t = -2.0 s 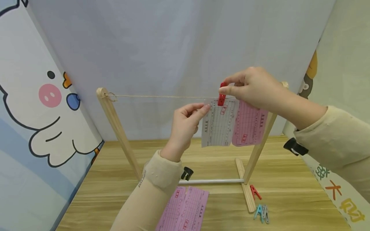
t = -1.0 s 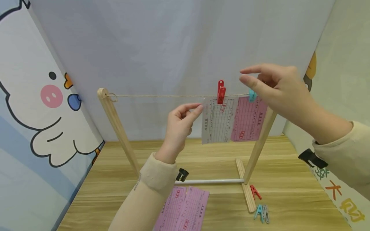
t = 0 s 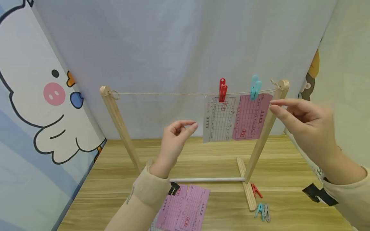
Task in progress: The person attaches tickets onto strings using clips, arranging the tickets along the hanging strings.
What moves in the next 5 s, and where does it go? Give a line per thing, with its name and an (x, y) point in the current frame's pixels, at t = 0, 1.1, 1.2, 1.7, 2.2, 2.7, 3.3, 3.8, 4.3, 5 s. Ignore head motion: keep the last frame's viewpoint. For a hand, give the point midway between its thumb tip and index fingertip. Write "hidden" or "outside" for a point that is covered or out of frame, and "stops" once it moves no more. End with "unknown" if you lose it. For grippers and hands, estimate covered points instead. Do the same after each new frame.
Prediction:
left hand: (193, 124) (188, 141) (188, 142) (186, 149) (186, 159) (183, 167) (184, 178) (185, 184) (186, 188) (186, 192)
right hand: (265, 109) (264, 140) (264, 142) (265, 151) (265, 160) (263, 171) (263, 180) (260, 183) (258, 183) (255, 186)

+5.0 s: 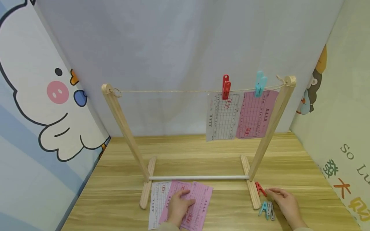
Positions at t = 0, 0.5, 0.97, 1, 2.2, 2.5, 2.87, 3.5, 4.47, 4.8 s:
pink paper ticket: (198, 207) (198, 207) (198, 206) (198, 206) (197, 206) (197, 205) (197, 205) (197, 206) (198, 200) (197, 196)
red plastic clip: (260, 189) (260, 189) (262, 189) (262, 189) (266, 187) (267, 187) (266, 187) (268, 189) (271, 170) (270, 163)
right hand: (260, 185) (258, 186) (259, 184) (259, 184) (262, 185) (262, 184) (262, 184) (263, 182) (269, 166) (267, 159)

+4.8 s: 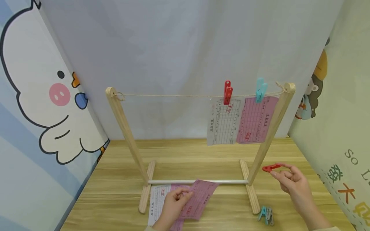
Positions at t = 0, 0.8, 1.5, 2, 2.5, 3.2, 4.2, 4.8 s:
pink paper ticket: (198, 200) (196, 179) (194, 155) (193, 141) (195, 131) (196, 122) (195, 123) (194, 124)
red plastic clip: (271, 167) (252, 149) (239, 123) (228, 113) (221, 99) (205, 89) (196, 92) (194, 97)
left hand: (190, 188) (184, 172) (182, 151) (179, 139) (182, 129) (183, 120) stops
right hand: (266, 164) (250, 146) (236, 122) (226, 113) (219, 99) (203, 85) (191, 87) (189, 93)

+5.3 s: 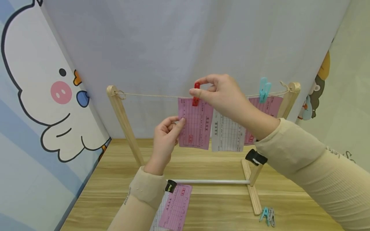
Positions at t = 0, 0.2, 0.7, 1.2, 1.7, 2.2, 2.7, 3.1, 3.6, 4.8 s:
left hand: (182, 120) (181, 118) (174, 114) (165, 121) (164, 138) (160, 153) (159, 162) (158, 170) (162, 179) (170, 196)
right hand: (190, 91) (190, 87) (203, 94) (231, 120) (251, 136) (269, 149) (272, 162) (268, 169) (269, 178) (271, 204)

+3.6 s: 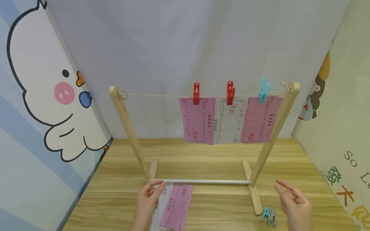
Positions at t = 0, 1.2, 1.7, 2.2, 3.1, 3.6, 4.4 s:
gray plastic clip: (272, 218) (272, 218) (272, 218) (272, 215) (272, 212) (274, 210) (275, 212)
left hand: (163, 178) (171, 196) (170, 200) stops
right hand: (270, 178) (272, 204) unknown

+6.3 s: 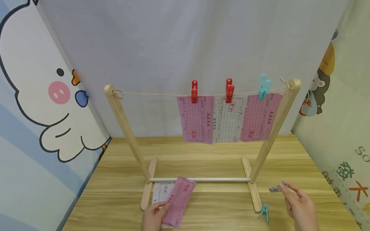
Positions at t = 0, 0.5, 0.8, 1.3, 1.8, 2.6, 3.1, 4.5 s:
pink paper ticket: (179, 201) (176, 190) (174, 183) (172, 172) (167, 160) (168, 140) (167, 133) (166, 121)
gray plastic clip: (278, 188) (264, 180) (261, 175) (256, 167) (255, 156) (238, 131) (222, 114) (166, 83)
left hand: (169, 198) (165, 189) (164, 184) (162, 176) (158, 165) (159, 148) (158, 141) (155, 131)
right hand: (273, 178) (262, 172) (259, 169) (253, 161) (253, 149) (234, 127) (217, 111) (159, 79)

